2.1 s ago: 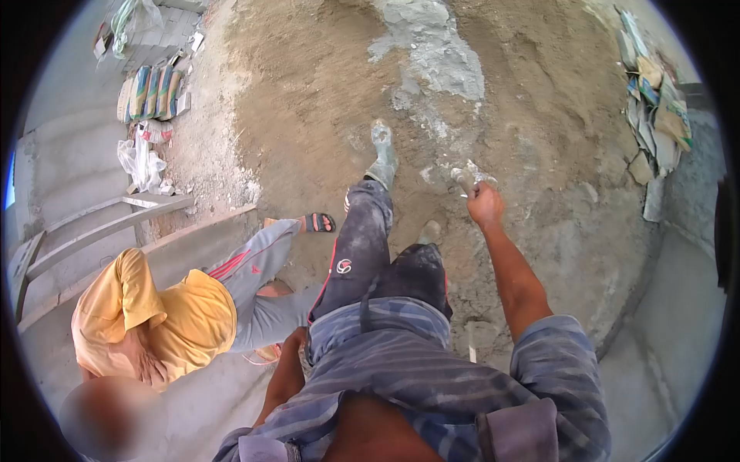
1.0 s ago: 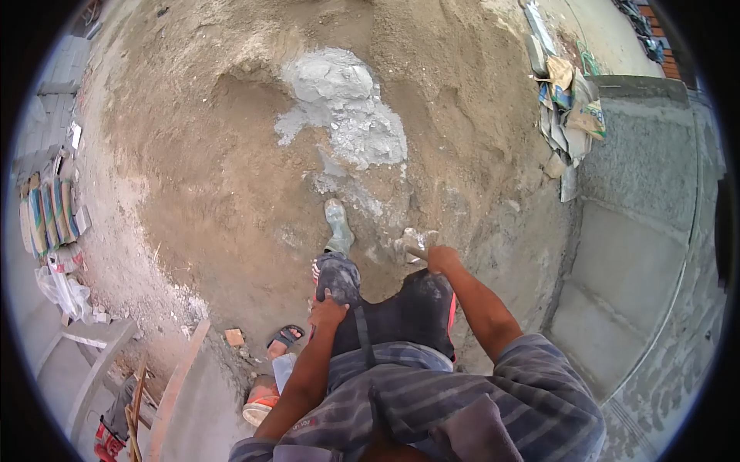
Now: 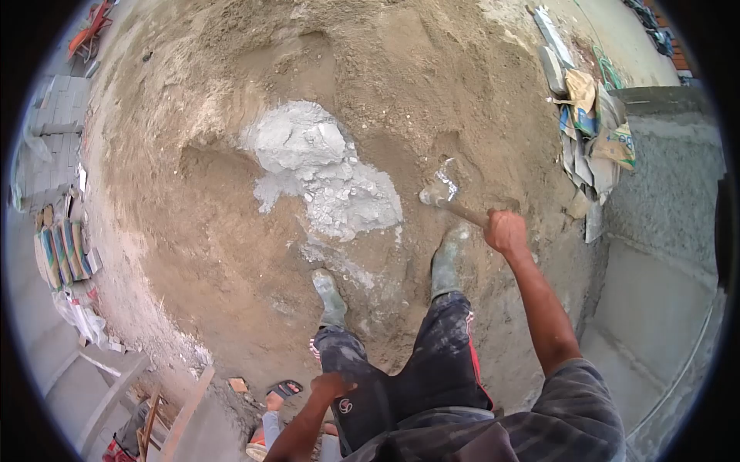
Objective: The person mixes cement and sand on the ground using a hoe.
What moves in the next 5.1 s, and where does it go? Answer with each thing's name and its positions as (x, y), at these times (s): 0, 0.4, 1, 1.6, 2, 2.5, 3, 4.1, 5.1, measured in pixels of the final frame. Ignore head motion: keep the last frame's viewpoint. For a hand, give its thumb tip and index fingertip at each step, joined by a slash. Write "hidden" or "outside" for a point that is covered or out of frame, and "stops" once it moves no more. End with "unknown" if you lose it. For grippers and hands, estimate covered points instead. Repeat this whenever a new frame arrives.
wooden-handled hoe: (456, 209) (487, 182) (520, 192) (466, 252) (471, 98) (415, 207) (433, 141) (383, 195) (422, 250)
left hand: (355, 380)/(335, 375) (395, 124)/(384, 124) (531, 108)/(518, 100) (462, 234)/(459, 244) (523, 44)/(508, 48) (424, 207)/(413, 207) (449, 130)/(436, 122) (388, 193)/(380, 193) (428, 248)/(423, 252)
right hand: (491, 225)/(493, 221) (529, 179)/(532, 170) (540, 202)/(540, 199) (506, 338)/(509, 324) (445, 175)/(449, 169) (420, 303)/(421, 301) (404, 225)/(405, 222) (388, 280)/(388, 278) (445, 343)/(450, 338)

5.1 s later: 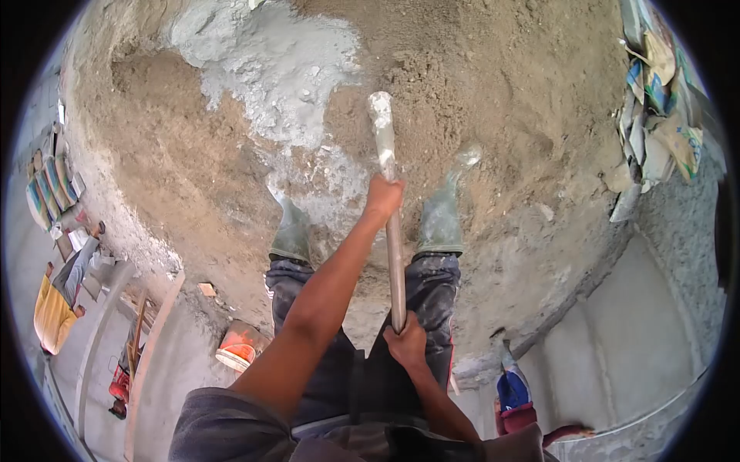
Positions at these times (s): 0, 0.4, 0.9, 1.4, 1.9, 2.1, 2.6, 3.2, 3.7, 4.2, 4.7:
wooden-handled hoe: (390, 182) (396, 53) (431, 205) (353, 49) (414, 220) (435, 135) (393, 149) (390, 114) (394, 123) (406, 196) (470, 136)
left hand: (401, 181)/(394, 182) (438, 30)/(430, 28) (440, 212)/(427, 202) (373, 25)/(341, 14) (439, 226)/(432, 233) (483, 151)/(469, 158) (405, 155)/(392, 155) (403, 117)/(404, 116) (403, 122)/(401, 123) (415, 197)/(407, 196) (492, 111)/(483, 115)
right hand: (388, 327)/(399, 319) (426, 214)/(439, 200) (398, 344)/(405, 338) (319, 181)/(323, 172) (414, 348)/(421, 337) (405, 272)/(414, 262) (391, 266)/(401, 248) (385, 187)/(407, 165) (384, 200)/(393, 190) (408, 315)/(412, 303) (446, 241)/(452, 229)

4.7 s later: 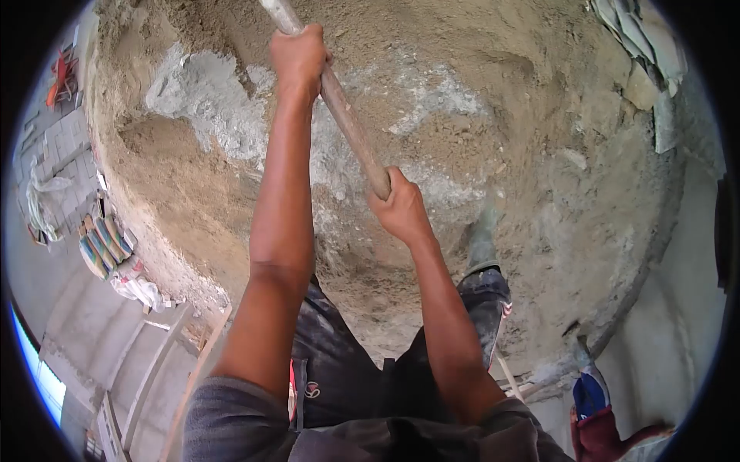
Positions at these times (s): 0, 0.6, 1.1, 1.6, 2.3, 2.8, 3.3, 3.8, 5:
wooden-handled hoe: (312, 64) (384, 200) (446, 180) (272, 82) (364, 144) (328, 177) (391, 83) (300, 128) (358, 41)
left hand: (320, 28)/(317, 38) (401, 223)/(394, 220) (460, 189)/(452, 186) (271, 49)/(268, 59) (355, 164)/(341, 156) (351, 192)/(340, 192) (372, 110)/(356, 90) (315, 127)/(308, 130) (386, 67)/(342, 45)
right hand: (374, 195)/(383, 180) (405, 353)/(416, 344) (449, 321)/(460, 312) (339, 195)/(347, 184) (378, 300)/(387, 296) (360, 294)/(364, 288) (371, 255)/(377, 248) (329, 213)/(337, 207) (386, 147)/(399, 137)

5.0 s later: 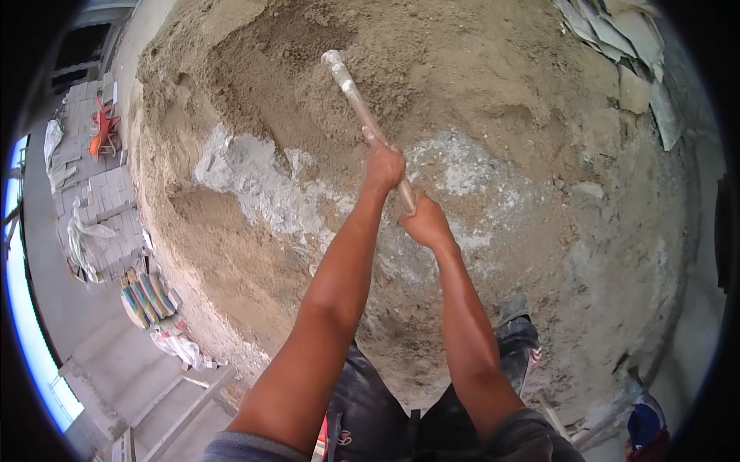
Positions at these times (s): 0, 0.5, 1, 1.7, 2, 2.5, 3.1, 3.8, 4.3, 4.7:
wooden-handled hoe: (370, 125) (448, 294) (422, 105) (483, 164) (521, 164) (522, 281) (515, 202) outside (239, 152) (349, 217)
left hand: (397, 144)/(359, 129) (476, 300)/(466, 308) (428, 121)/(410, 119) (514, 170)/(501, 170) (520, 158)/(506, 157) (549, 302)/(541, 303) (521, 202)/(514, 210) unknown
right hand: (405, 214)/(416, 204) (457, 424)/(470, 414) (433, 195)/(441, 190) (498, 321)/(510, 309) (524, 267)/(531, 260) (513, 410)/(527, 397) (516, 332)/(526, 314) (267, 150)/(284, 105) (281, 210)/(291, 201) (419, 321)/(428, 310)

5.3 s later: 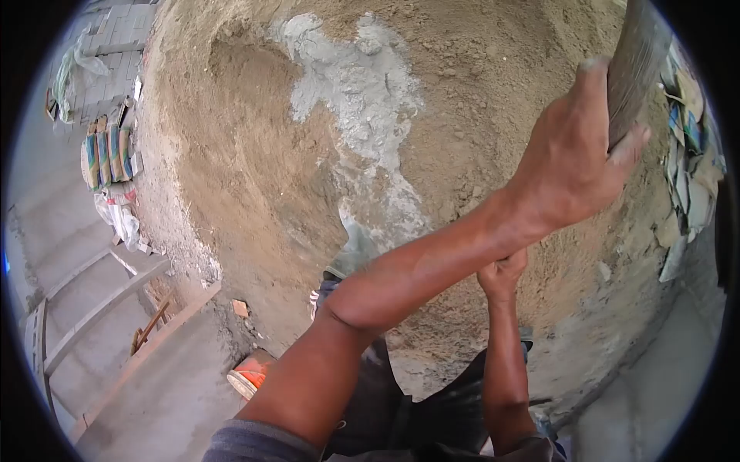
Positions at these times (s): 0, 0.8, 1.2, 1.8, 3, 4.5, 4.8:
wooden-handled hoe: (624, 92) (507, 171) (556, 325) hidden (553, 321) (545, 313) outside
left hand: (647, 148)/(611, 82) (506, 171)/(497, 171) (577, 335)/(569, 338) unknown
right hand: (479, 236)/(500, 213) (505, 278)/(504, 276) (513, 432)/(517, 428) unknown

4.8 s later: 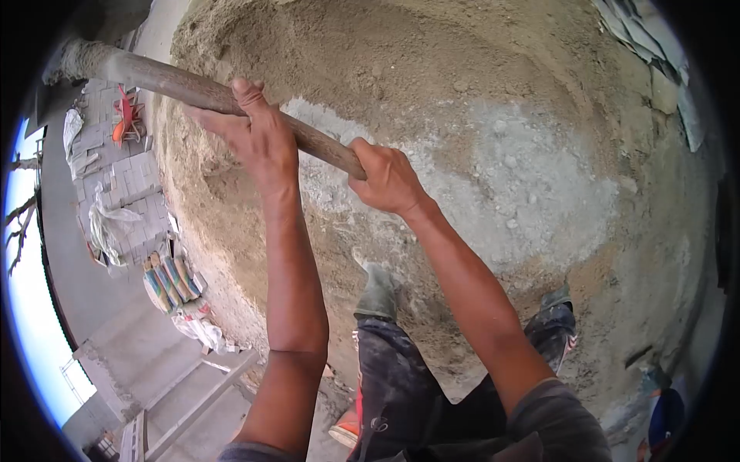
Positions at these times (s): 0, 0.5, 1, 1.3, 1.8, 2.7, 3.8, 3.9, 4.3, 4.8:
wooden-handled hoe: (220, 98) (404, 134) (527, 279) (378, 138) (407, 53) (528, 131) (554, 184) (474, 105) (412, 147) (562, 282)
left hand: (254, 82)/(209, 100) (429, 152)/(401, 147) (551, 281)/(544, 286) (456, 134)/(431, 131) (430, 70)/(397, 60) (562, 155)/(535, 139) (567, 208)/(552, 199) (492, 115)/(472, 99) (422, 153)/(405, 147) (579, 276)/(572, 288)
right hand: (362, 177)/(362, 158) (431, 194)/(433, 188) (555, 396)/(564, 387) (500, 277)/(508, 256) (432, 116)/(433, 115) (521, 289)/(527, 281) (494, 347)/(500, 328) (445, 241)/(444, 221) (409, 201)/(410, 198) (577, 418)/(574, 403)

